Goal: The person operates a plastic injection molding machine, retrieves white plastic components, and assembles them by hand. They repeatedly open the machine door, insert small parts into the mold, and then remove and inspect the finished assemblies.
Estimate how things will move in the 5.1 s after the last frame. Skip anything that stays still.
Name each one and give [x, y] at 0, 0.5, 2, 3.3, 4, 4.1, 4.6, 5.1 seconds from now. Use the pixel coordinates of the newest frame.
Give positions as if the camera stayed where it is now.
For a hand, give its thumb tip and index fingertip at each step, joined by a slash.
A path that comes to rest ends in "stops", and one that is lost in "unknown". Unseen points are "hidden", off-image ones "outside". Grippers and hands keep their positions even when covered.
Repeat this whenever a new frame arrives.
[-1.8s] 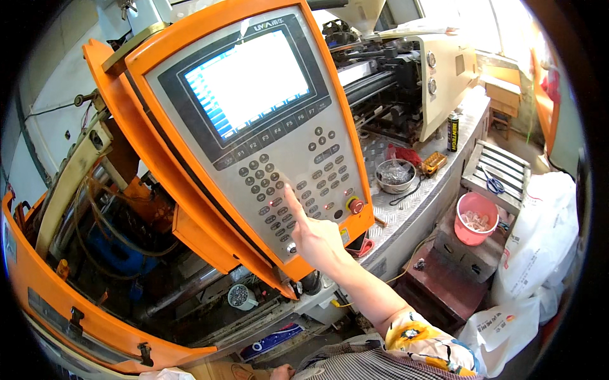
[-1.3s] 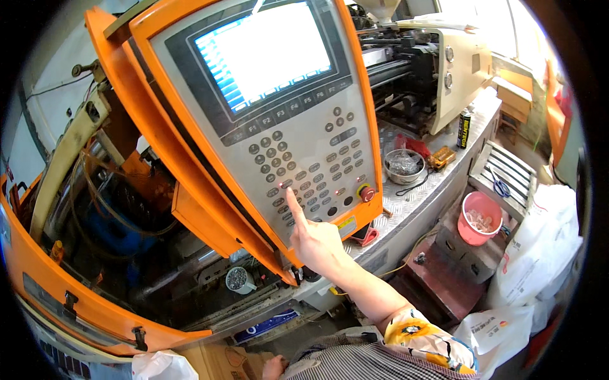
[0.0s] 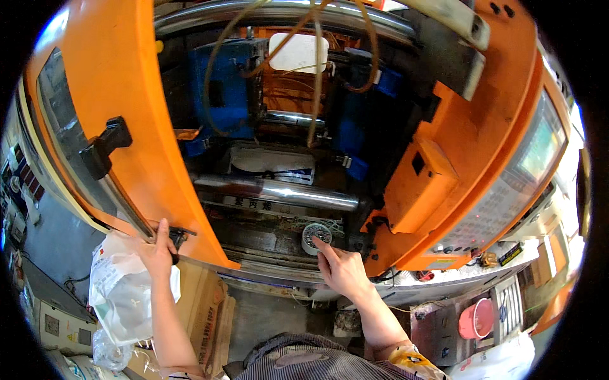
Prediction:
handful of small metal inserts: hidden hidden [306, 240] [251, 235] [249, 237] [249, 238] [247, 240] [244, 217]
left hand: [161, 219]/[162, 228] [169, 225]/[170, 237] [292, 232]/[302, 238] [244, 222]/[255, 226] [241, 224]/[253, 228] [240, 224]/[252, 229] [240, 230]/[250, 230] [231, 205]/[248, 202]
right hand: [321, 256]/[317, 236] [292, 249]/[286, 229] [312, 239]/[312, 233] [265, 118]/[262, 114] [263, 110]/[262, 106] [263, 112]/[265, 106] [260, 113]/[269, 104] [260, 115]/[262, 105]

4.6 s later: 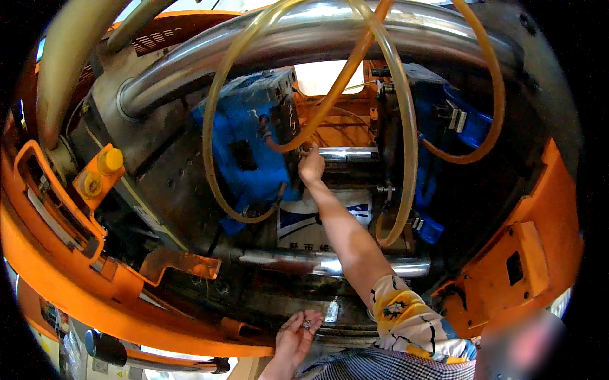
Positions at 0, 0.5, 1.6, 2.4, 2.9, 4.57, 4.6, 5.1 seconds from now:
handful of small metal inserts: [306, 325] [302, 307] [316, 313] [309, 316] [306, 310] [310, 319] stops
left hand: [298, 315]/[309, 313] [285, 297]/[305, 288] [304, 300]/[322, 298] [297, 302]/[314, 301] [289, 297]/[309, 292] [294, 304]/[317, 301] stops
right hand: [302, 159]/[312, 146] [303, 173]/[303, 158] [309, 150]/[312, 143] [300, 141]/[305, 133] [306, 150]/[307, 136] [299, 127]/[301, 120] [299, 125]/[301, 117] [294, 118]/[299, 114]

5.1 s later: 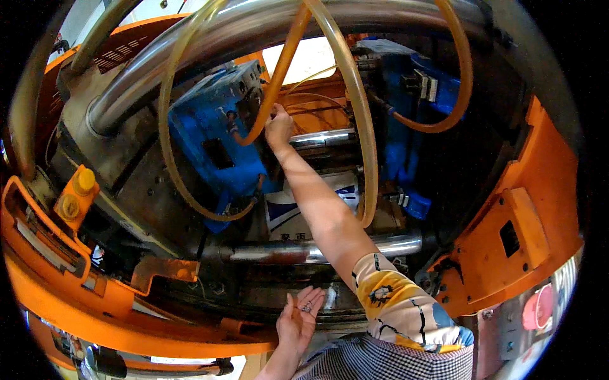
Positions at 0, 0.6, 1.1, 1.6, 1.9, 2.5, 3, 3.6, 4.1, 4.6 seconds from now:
handful of small metal inserts: [306, 307] [303, 310] [304, 312] [304, 311] [298, 304] [346, 300] [372, 279] hidden hidden hidden
left hand: [287, 294]/[311, 289] [284, 298]/[307, 292] [284, 299]/[307, 293] [284, 298]/[308, 290] [272, 293]/[298, 283] [330, 281]/[354, 281] [360, 266]/[373, 273] [347, 270]/[358, 263] [316, 282]/[323, 273] [309, 301]/[316, 294]
right hand: [265, 110]/[270, 105] [265, 111]/[272, 107] [268, 115]/[273, 107] [262, 128]/[266, 107] [261, 199]/[253, 174] [358, 297]/[357, 293] [389, 275]/[388, 273] [362, 268]/[363, 265] [310, 203]/[310, 198] [316, 221]/[314, 218]

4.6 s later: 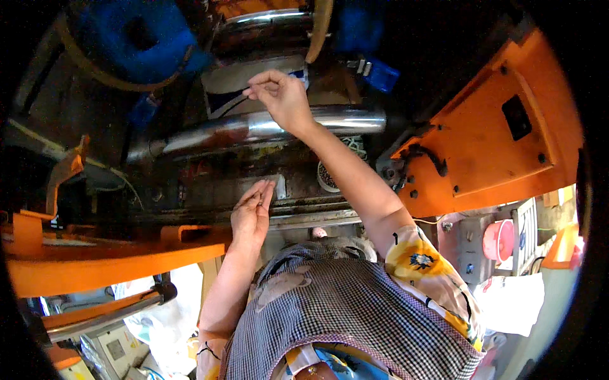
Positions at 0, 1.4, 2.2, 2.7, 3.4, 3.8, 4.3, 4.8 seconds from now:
left hand: [255, 192]/[262, 182] [254, 268]/[266, 264] [252, 263]/[263, 258] [251, 260]/[260, 255] [256, 264]/[265, 261] [256, 264]/[264, 263] [237, 274]/[248, 272] [185, 288]/[179, 280]
right hand: [255, 88]/[252, 84] outside outside outside [206, 5]/outside [216, 24]/[218, 5] [219, 30]/[229, 8] [213, 36]/[213, 17]

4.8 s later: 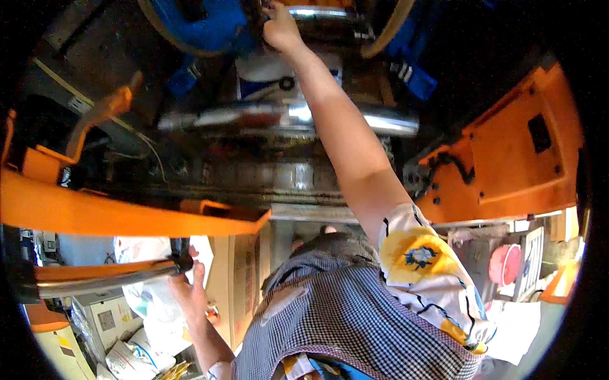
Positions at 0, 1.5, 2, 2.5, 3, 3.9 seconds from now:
orange sliding safety door with handle: [76, 218] [76, 218] [76, 218] [76, 218] [76, 218] [65, 172]
left hand: [198, 263]/[192, 254] [300, 330]/[297, 327] [296, 320]/[286, 313] [295, 314]/[286, 310] [307, 291]/[307, 291] [153, 247]/[113, 258]
right hand: [265, 19]/[266, 2] [343, 283]/[343, 280] [322, 268]/[321, 261] [317, 259]/[319, 258] [319, 275]/[318, 273] [360, 161]/[360, 155]

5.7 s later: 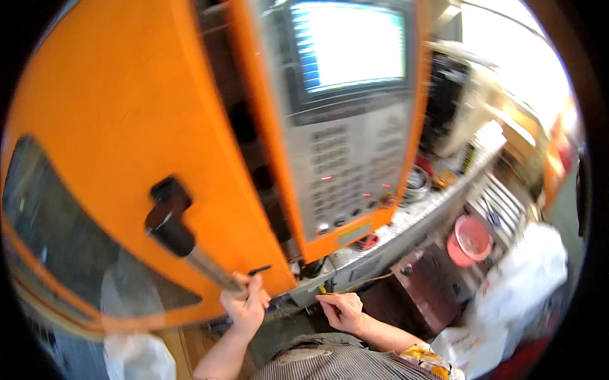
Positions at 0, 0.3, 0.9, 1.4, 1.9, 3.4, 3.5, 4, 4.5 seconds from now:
orange sliding safety door with handle: [119, 199] [139, 249] [82, 357] stops
left hand: [258, 276]/[258, 287] [280, 268]/[271, 265] outside outside outside unknown
right hand: [322, 303]/[319, 298] [295, 333]/[287, 332] outside outside outside unknown

